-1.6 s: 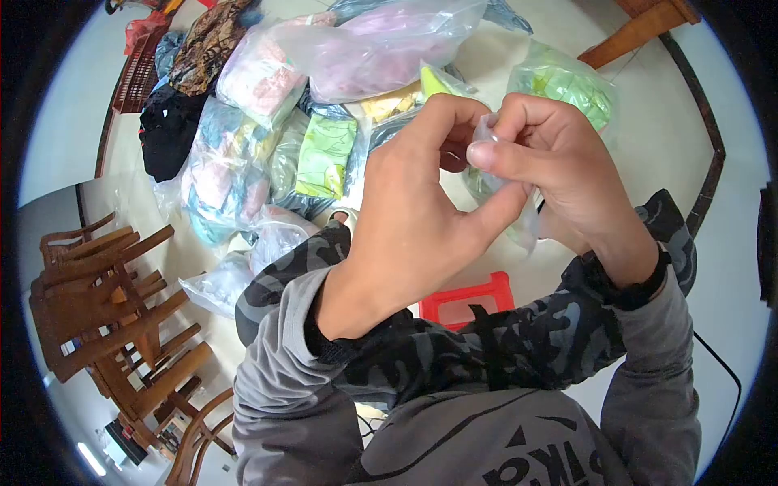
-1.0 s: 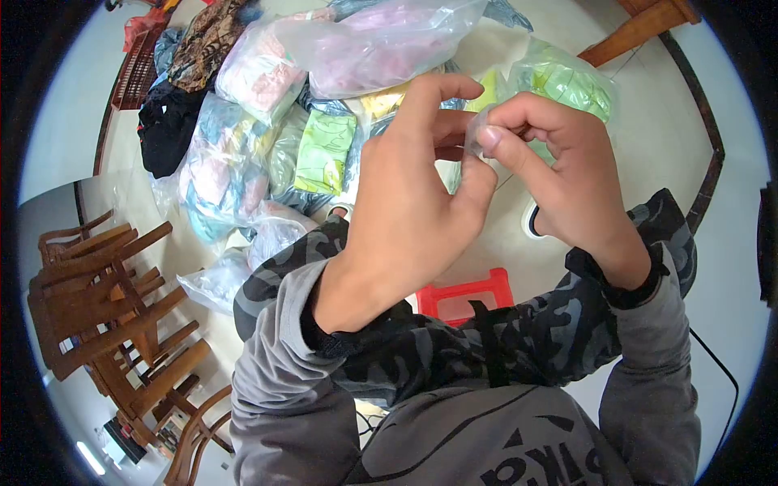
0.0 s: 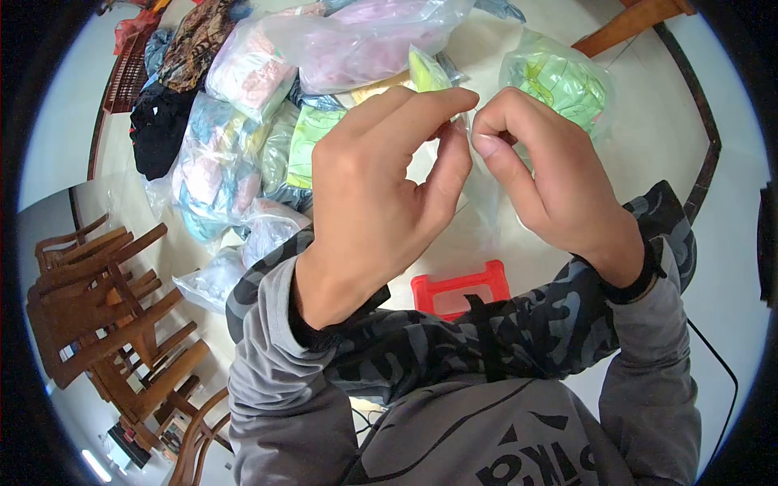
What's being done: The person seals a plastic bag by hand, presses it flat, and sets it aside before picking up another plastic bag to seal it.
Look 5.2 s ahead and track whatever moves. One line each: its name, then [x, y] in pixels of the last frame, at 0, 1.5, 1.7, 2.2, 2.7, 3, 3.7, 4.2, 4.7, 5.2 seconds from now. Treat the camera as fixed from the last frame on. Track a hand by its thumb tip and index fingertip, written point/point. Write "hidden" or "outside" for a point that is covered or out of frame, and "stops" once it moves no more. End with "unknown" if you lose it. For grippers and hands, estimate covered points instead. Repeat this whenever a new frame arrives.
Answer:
clear plastic bag with lime-green garment: [469, 164] [453, 171] [451, 138] [458, 173] [456, 159] [458, 164] [461, 162] [400, 107] [401, 137] [396, 130]
left hand: [450, 129]/[463, 102] [451, 167]/[443, 140] [439, 169]/[438, 154] [446, 159]/[439, 151] [446, 149]/[436, 149] [446, 157]/[435, 159] [448, 157]/[437, 158] [464, 167]/[444, 167] [473, 166]/[460, 156] [465, 160]/[447, 149]
right hand: [484, 141]/[491, 137] [474, 151]/[479, 148] [473, 157]/[476, 153] [480, 154]/[488, 152] [469, 146]/[475, 143] [473, 153]/[487, 150] [474, 153]/[487, 146] [487, 157]/[488, 157] [489, 173]/[491, 161] [469, 177]/[474, 153]

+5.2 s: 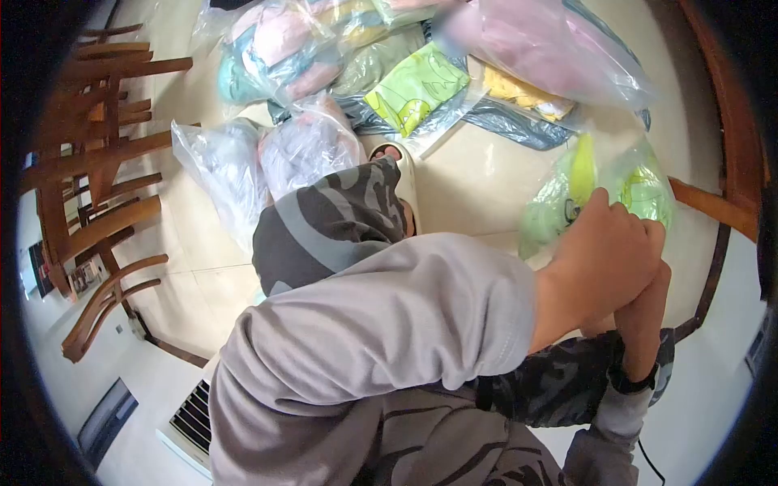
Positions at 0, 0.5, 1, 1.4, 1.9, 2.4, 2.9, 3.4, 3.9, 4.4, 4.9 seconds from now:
clear plastic bag with lime-green garment: [583, 176] [572, 179] [578, 160] [636, 210] [639, 271] [653, 275] [654, 292] [647, 281] [645, 278] [658, 289] [668, 293]
left hand: [628, 260]/[626, 244] [615, 265]/[623, 240] [636, 246]/[644, 217] [640, 228]/[665, 204] [642, 251]/[661, 221] [668, 247]/[682, 224] [678, 255]/[687, 228] [666, 255]/[662, 229] [667, 258]/[655, 250] [684, 257]/[673, 264] [677, 267]/[673, 274]
right hand: [606, 262]/[617, 245] [607, 258]/[618, 249] [617, 245]/[629, 226] [643, 238]/[648, 233] [655, 255]/[658, 247] [670, 260]/[674, 252] [676, 257]/[683, 247] [669, 257]/[669, 246] [668, 265]/[656, 254] [680, 275]/[661, 276] [697, 286]/[677, 269]

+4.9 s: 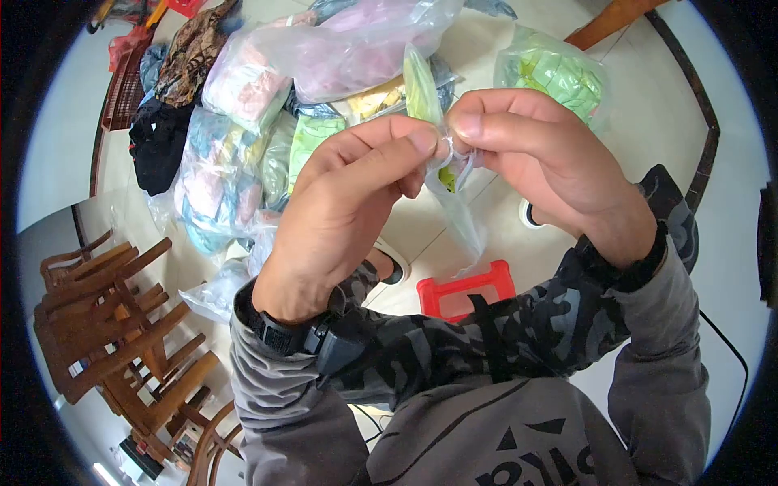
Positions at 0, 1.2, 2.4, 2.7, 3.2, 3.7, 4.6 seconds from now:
clear plastic bag with lime-green garment: [446, 168] [480, 196] [470, 153] [451, 151] [461, 166] [448, 199] [456, 168]
left hand: [419, 139]/[442, 144] [477, 199]/[480, 179] [472, 174]/[431, 109] [465, 173]/[440, 120] [459, 155]/[455, 144] [460, 173]/[468, 142] [461, 185]/[474, 155]
right hand: [473, 119]/[433, 137] [510, 150]/[506, 179] [489, 87]/[467, 111] [494, 105]/[470, 129] [469, 116]/[462, 150] [476, 120]/[460, 155] [473, 134]/[463, 161]

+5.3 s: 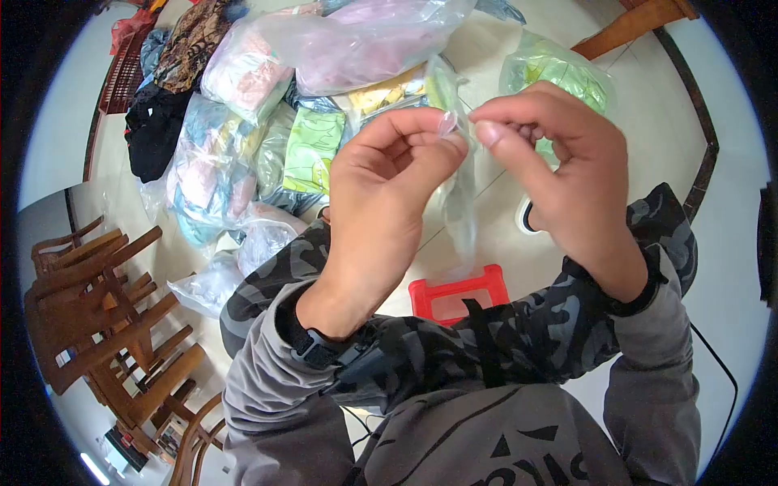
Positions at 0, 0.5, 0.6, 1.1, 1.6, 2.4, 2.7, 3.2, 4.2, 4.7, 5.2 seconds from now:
clear plastic bag with lime-green garment: [457, 170] [470, 157] [472, 157] [470, 141] [483, 156] [457, 133] [462, 148] [480, 135] [460, 164] [455, 158] [453, 168]
left hand: [458, 143]/[453, 124] [449, 137]/[460, 127] [445, 134]/[463, 126] [476, 140]/[479, 138] [472, 140]/[481, 120] [430, 121]/[428, 112] [436, 126]/[432, 115] [437, 115]/[429, 104] [426, 146]/[420, 136] [399, 161]/[396, 152] [385, 168]/[379, 159]
right hand: [489, 135]/[480, 121] [485, 141]/[466, 117] [484, 142]/[467, 116] [505, 141]/[492, 126] [506, 133]/[502, 119] [497, 141]/[502, 114] [497, 147]/[503, 124] [530, 117]/[547, 115] [497, 163]/[500, 144] [494, 189]/[490, 154] [492, 195]/[494, 165]

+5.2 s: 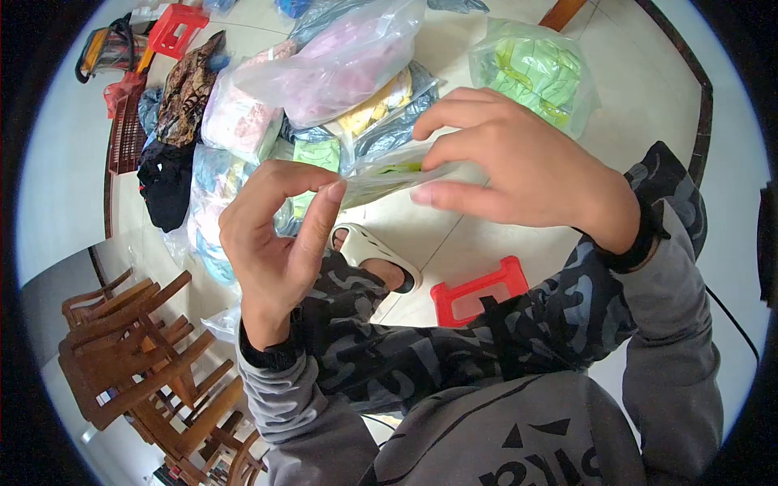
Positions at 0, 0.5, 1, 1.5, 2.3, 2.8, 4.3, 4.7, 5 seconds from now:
clear plastic bag with lime-green garment: [391, 173] [401, 176] [399, 172] [389, 159] [388, 153] [390, 143] [368, 198] [377, 166] [384, 181]
left hand: [331, 187]/[324, 181] [337, 186]/[331, 180] [335, 184]/[330, 180] [314, 187]/[307, 182] [304, 184]/[297, 180] [300, 181]/[292, 175] [322, 183]/[313, 179] [342, 175]/[336, 169] [351, 176]/[344, 160]
right hand: [435, 188]/[437, 160] [445, 163]/[448, 157] [452, 177]/[439, 148] [448, 142]/[449, 119] [473, 119]/[485, 118] [471, 154]/[448, 69] [413, 200]/[398, 161] [416, 180]/[395, 141] [417, 151]/[362, 168]

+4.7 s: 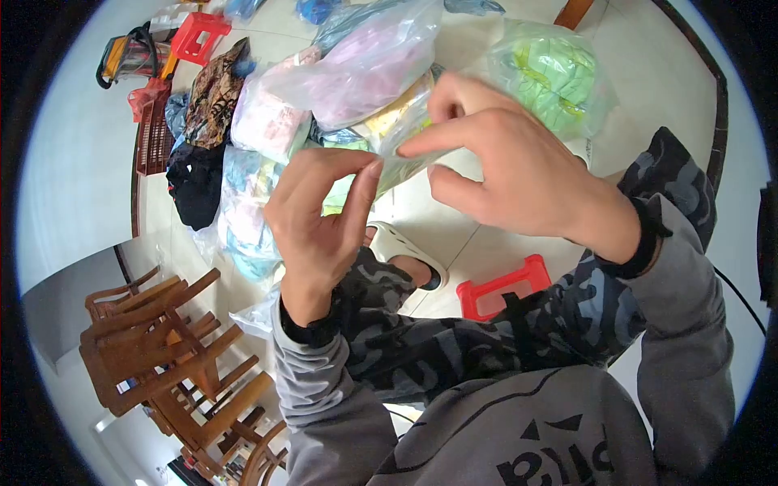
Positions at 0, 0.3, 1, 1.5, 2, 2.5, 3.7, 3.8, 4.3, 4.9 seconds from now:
clear plastic bag with lime-green garment: [401, 158] [408, 171] [396, 161] [402, 160] [397, 161] [397, 170] [394, 187] [394, 187] [380, 208] [403, 199]
left hand: [370, 166]/[365, 160] [378, 167]/[372, 152] [359, 172]/[358, 154] [360, 170]/[359, 155] [367, 173]/[363, 163] [365, 167]/[359, 151] [345, 164]/[348, 160] [340, 165]/[345, 161] [337, 177]/[346, 162] [340, 186]/[351, 171]
right hand: [437, 169]/[417, 136] [436, 143]/[388, 160] [446, 125]/[370, 150] [450, 128]/[382, 154] [442, 124]/[381, 154] [433, 147]/[378, 164] [423, 165]/[437, 151] [421, 160]/[439, 144] [421, 198]/[426, 173] [424, 189]/[418, 158]

